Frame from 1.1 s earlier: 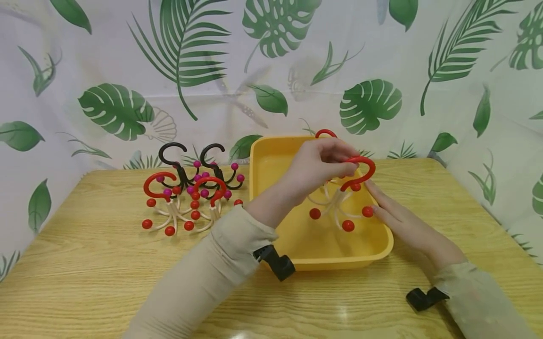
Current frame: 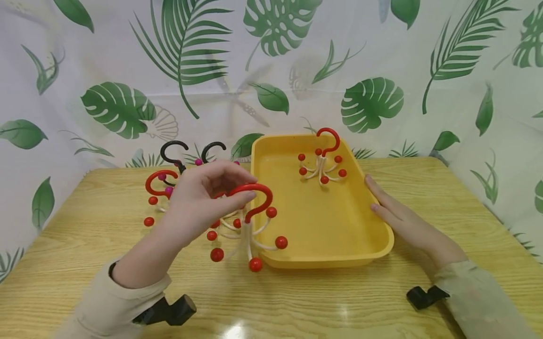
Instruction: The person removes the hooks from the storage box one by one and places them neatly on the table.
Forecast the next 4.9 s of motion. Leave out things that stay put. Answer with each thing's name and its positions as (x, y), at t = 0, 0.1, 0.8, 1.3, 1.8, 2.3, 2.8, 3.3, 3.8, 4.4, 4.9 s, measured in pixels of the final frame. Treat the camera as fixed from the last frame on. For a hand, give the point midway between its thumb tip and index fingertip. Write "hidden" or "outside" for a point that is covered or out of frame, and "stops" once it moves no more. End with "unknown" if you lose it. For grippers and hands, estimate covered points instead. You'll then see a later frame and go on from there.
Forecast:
cream multi-prong hook with red top and red ball tips: (248, 229) (237, 231) (174, 235) (160, 236) stops
left hand: (264, 187) (252, 191) (185, 196) (170, 198) (172, 202) (171, 205) (188, 188) (252, 178) (303, 175) (333, 149) (344, 140)

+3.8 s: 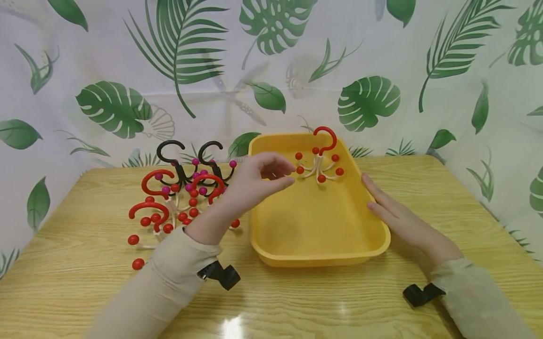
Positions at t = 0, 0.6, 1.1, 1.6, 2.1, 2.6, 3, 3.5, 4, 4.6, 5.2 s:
cream multi-prong hook with red top and red ball tips: (319, 161) (319, 161) (319, 161) (319, 161) (319, 161) (322, 167) (328, 175) (332, 169) (297, 190) (227, 220) (211, 235)
left hand: (300, 174) (330, 148) (340, 138) (339, 143) (348, 151) (346, 154) (346, 154) (345, 139) (315, 157) (239, 192) (221, 211)

